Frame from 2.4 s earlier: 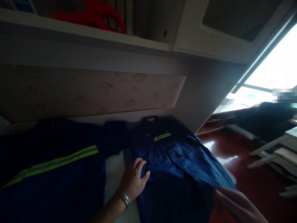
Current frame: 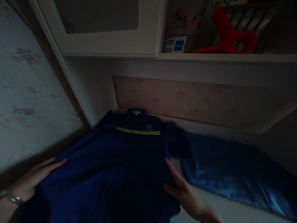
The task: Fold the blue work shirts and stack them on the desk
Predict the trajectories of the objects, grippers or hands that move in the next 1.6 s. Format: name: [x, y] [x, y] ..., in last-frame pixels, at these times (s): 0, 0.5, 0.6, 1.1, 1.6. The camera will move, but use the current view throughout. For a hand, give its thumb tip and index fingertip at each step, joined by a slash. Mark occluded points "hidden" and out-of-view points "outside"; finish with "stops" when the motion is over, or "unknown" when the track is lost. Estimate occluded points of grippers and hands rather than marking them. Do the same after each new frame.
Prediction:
lighter blue short-sleeved work shirt: [232, 170] [232, 170] [232, 170] [232, 170] [242, 176]
navy work shirt with chest logo and thin stripe: [116, 170] [125, 160] stops

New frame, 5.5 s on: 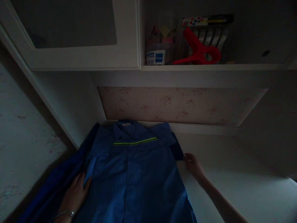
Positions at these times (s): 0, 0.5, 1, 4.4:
lighter blue short-sleeved work shirt: [135, 177] [129, 179] [120, 183] [190, 193]

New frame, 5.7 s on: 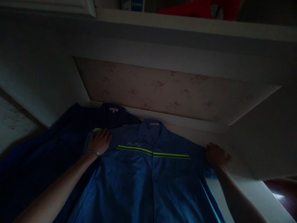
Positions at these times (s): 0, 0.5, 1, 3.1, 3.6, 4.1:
lighter blue short-sleeved work shirt: [151, 177] [151, 185] [149, 195] outside outside outside
left hand: [110, 138]/[110, 133] [85, 143]/[85, 144] [89, 143]/[90, 140] unknown

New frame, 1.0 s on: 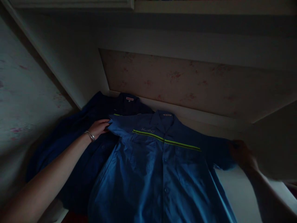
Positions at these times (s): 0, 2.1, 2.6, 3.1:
lighter blue short-sleeved work shirt: [160, 170] [155, 207] [171, 212] [201, 222]
right hand: [229, 141]/[231, 141] outside unknown

